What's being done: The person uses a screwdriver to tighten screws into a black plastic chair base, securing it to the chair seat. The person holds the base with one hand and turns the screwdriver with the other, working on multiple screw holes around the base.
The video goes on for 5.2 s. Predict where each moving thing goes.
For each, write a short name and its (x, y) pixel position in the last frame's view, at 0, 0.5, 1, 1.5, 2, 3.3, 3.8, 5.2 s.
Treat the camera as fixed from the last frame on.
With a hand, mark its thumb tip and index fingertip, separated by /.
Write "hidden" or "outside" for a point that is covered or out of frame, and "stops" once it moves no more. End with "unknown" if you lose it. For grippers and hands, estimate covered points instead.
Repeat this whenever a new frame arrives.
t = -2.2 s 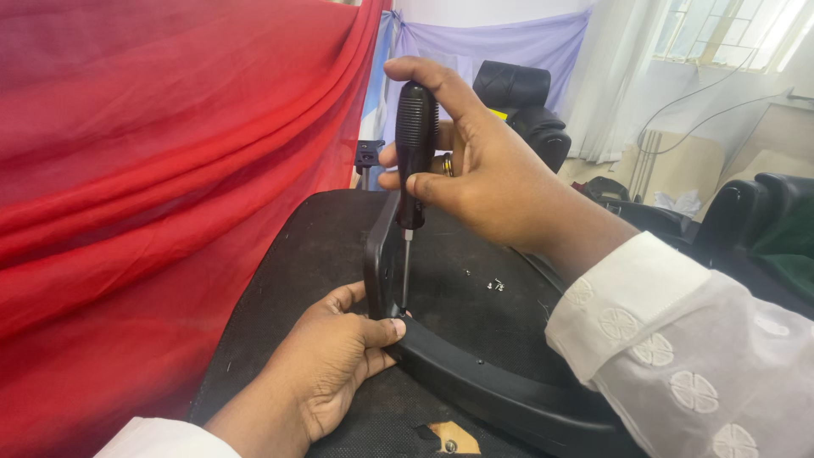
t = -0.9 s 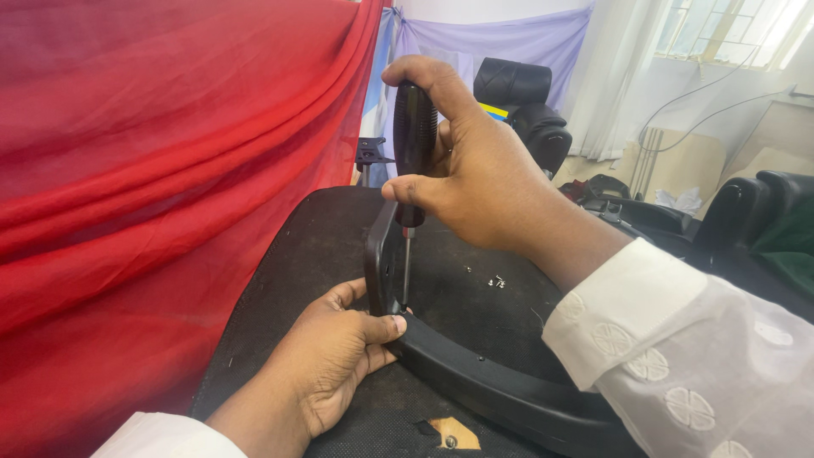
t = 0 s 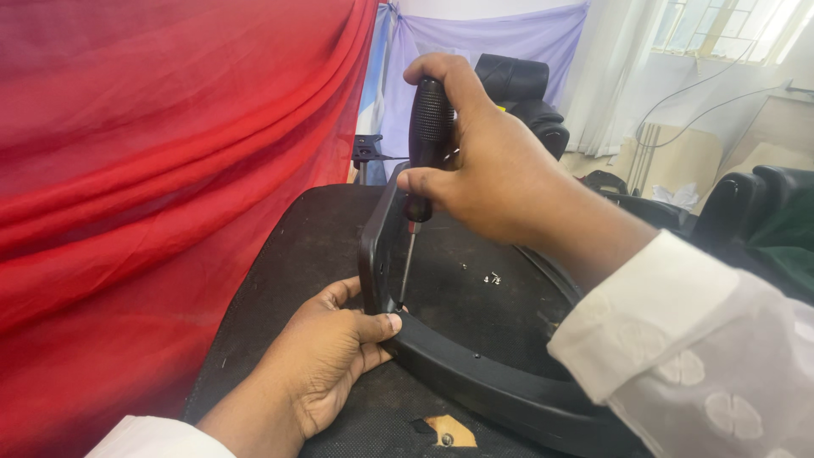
black-handled screwdriver: (424, 165) (411, 166) (425, 188) (430, 209) (419, 196) (416, 203) (463, 137) (465, 225)
small silver screw: (399, 307) (401, 308) (399, 309) (402, 311) (400, 311) (401, 311) (406, 307) (383, 279)
left hand: (394, 309)/(385, 289) (396, 311)/(385, 289) (396, 310)/(387, 287) (399, 311)/(379, 285) (399, 311)/(373, 290) (404, 310)/(383, 286) (402, 308)/(375, 288) (435, 317)/(416, 290)
right hand: (408, 181)/(415, 78) (395, 184)/(388, 72) (426, 91)/(422, 90) (431, 97)/(437, 95) (411, 62)/(418, 107) (416, 83)/(408, 111) outside/(458, 20) (477, 248)/(474, 226)

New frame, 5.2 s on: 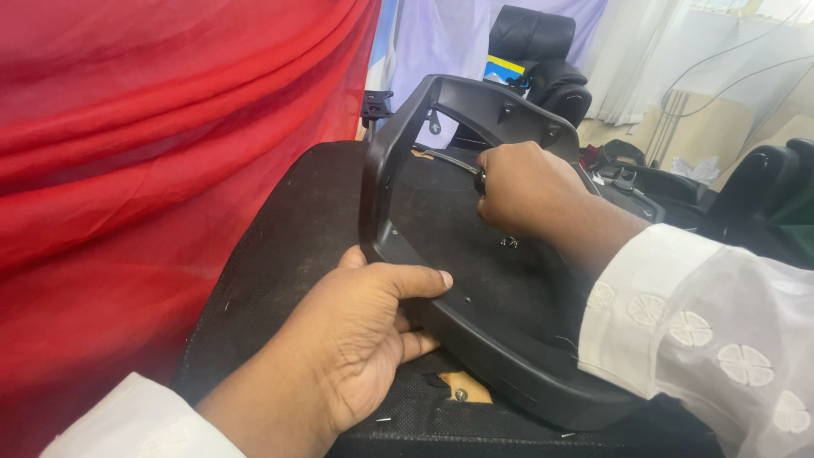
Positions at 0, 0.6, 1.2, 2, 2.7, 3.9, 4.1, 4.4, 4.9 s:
black-handled screwdriver: (481, 182) (491, 166) (458, 238) (446, 249) (449, 247) (484, 136) (480, 135) (479, 134) (461, 134)
small silver screw: (393, 233) (388, 243) (387, 246) (387, 248) (388, 240) (380, 243) stops
small silver screw: hidden hidden (461, 301) hidden hidden (444, 294) stops
left hand: (447, 273)/(426, 247) (439, 287)/(404, 261) (436, 284)/(408, 262) (439, 281)/(421, 258) (432, 282)/(407, 268) (426, 274)/(403, 258) (422, 275)/(398, 268) (425, 276)/(398, 263) (426, 274)/(403, 262)
right hand: (492, 206)/(490, 184) (477, 210)/(482, 200) (460, 308)/(460, 287) (462, 308)/(452, 292) (457, 300)/(452, 291) outside/(485, 7) outside/(470, 14) outside/(470, 14) (442, 41)/outside

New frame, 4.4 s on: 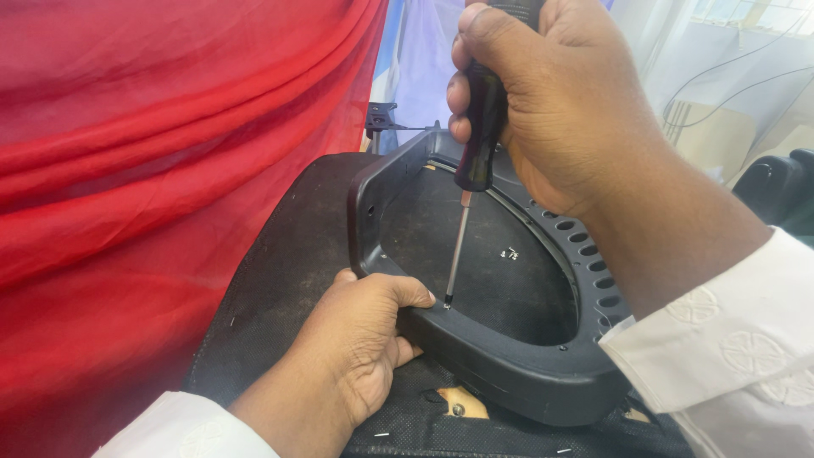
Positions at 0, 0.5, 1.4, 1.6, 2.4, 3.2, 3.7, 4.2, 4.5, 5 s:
black-handled screwdriver: (478, 153) (461, 153) (468, 154) (471, 155) (473, 155) (455, 196) (500, 141) (484, 155) (489, 155) (497, 159)
right hand: (469, 18)/(469, 39) (442, 65)/(460, 21) (494, 7)/(445, 20) (505, 50)/(480, 30) (524, 5)/(447, 20) (425, 112)/(434, 78) (553, 11)/outside (517, 36)/(502, 8) (529, 29)/(510, 12) (493, 61)/(510, 14)

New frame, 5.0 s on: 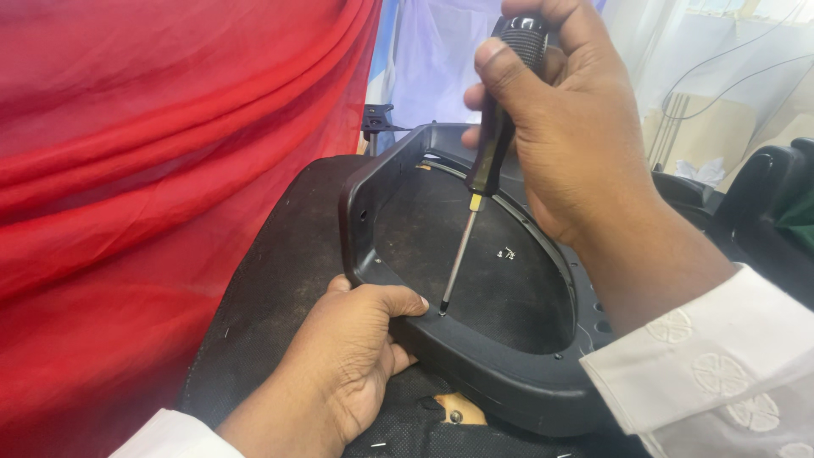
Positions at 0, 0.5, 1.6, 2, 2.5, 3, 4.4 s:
black-handled screwdriver: (490, 159) (467, 155) (462, 162) (464, 159) (459, 161) (473, 156) (460, 140)
right hand: (481, 59)/(498, 11) (461, 101)/outside (452, 117)/(480, 20) (462, 106)/(482, 9) (450, 136)/(454, 6) (460, 157)/(469, 6) (437, 166)/(455, 10)

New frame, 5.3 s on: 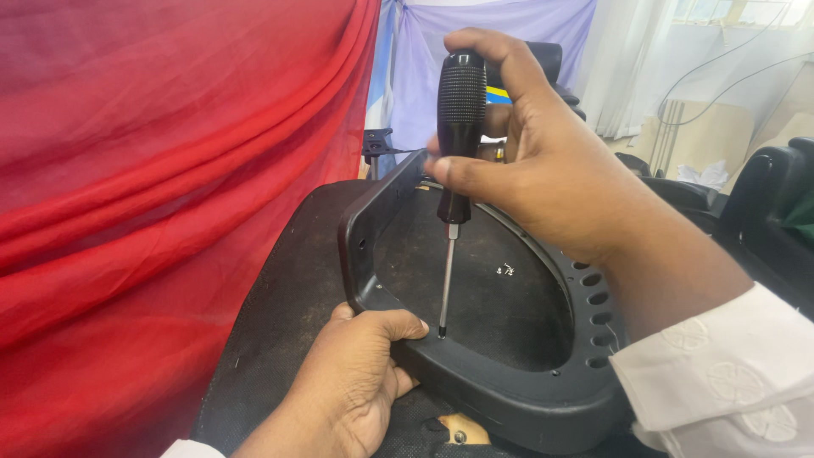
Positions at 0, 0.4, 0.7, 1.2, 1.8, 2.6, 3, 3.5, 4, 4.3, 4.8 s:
black-handled screwdriver: (457, 197) (452, 168) (448, 172) (442, 170) (452, 194) (456, 188) (458, 195) (458, 193) (464, 195) (518, 129) (487, 218)
right hand: (443, 177)/(449, 39) (433, 192)/(450, 54) (433, 187)/(436, 42) (432, 181)/(434, 44) (445, 178)/(461, 56) (461, 174)/(472, 52) (453, 181)/(477, 55) (461, 175)/(472, 47) (458, 181)/(486, 54) (534, 93)/(559, 23) (511, 247)/(505, 229)

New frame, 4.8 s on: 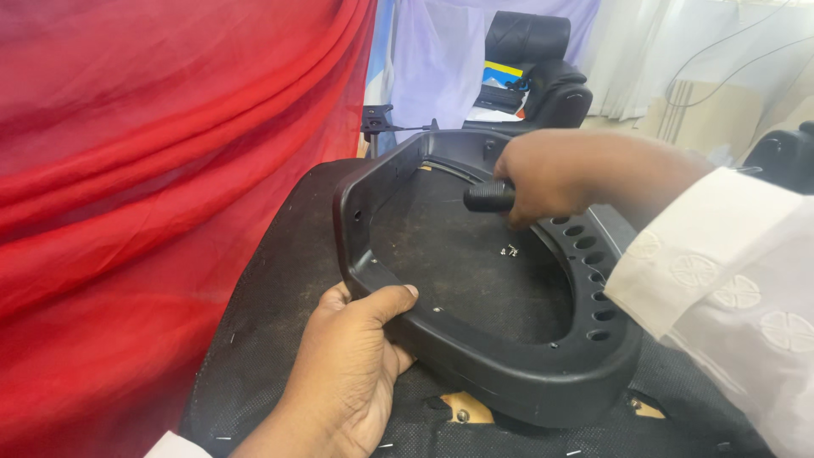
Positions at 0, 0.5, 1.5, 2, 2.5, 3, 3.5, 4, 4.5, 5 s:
black-handled screwdriver: (493, 197) (485, 232) (511, 190) (542, 231) (537, 233) (528, 235) (456, 255) (432, 287) (436, 285) (423, 275)
black plastic loop-shaped chair frame: (466, 345) (457, 339) (446, 353) (428, 345) (430, 353) (422, 356) (420, 357) (418, 358) (418, 354) (417, 339)
small silver screw: (374, 261) (366, 253) (358, 245) (367, 236) (380, 228) stops
small silver screw: (438, 309) (421, 299) (398, 297) (390, 285) (389, 278) (388, 277) (387, 276) hidden hidden hidden
left hand: (408, 287)/(397, 279) (397, 279)/(404, 275) (418, 331)/(391, 272) (398, 303)/(390, 269) (412, 325)/(414, 289) (408, 329)/(408, 295) (408, 329)/(412, 289) (411, 324)/(422, 290) (411, 318)/(423, 290) (400, 305)/(425, 279)
right hand: (518, 227)/(512, 208) (512, 254)/(511, 230) (523, 221)/(522, 200) (553, 264)/(553, 255) (552, 267)/(550, 253) (543, 271)/(546, 254) (462, 314)/(466, 306) (441, 339)/(439, 331) (454, 339)/(446, 339) (437, 325)/(434, 325)

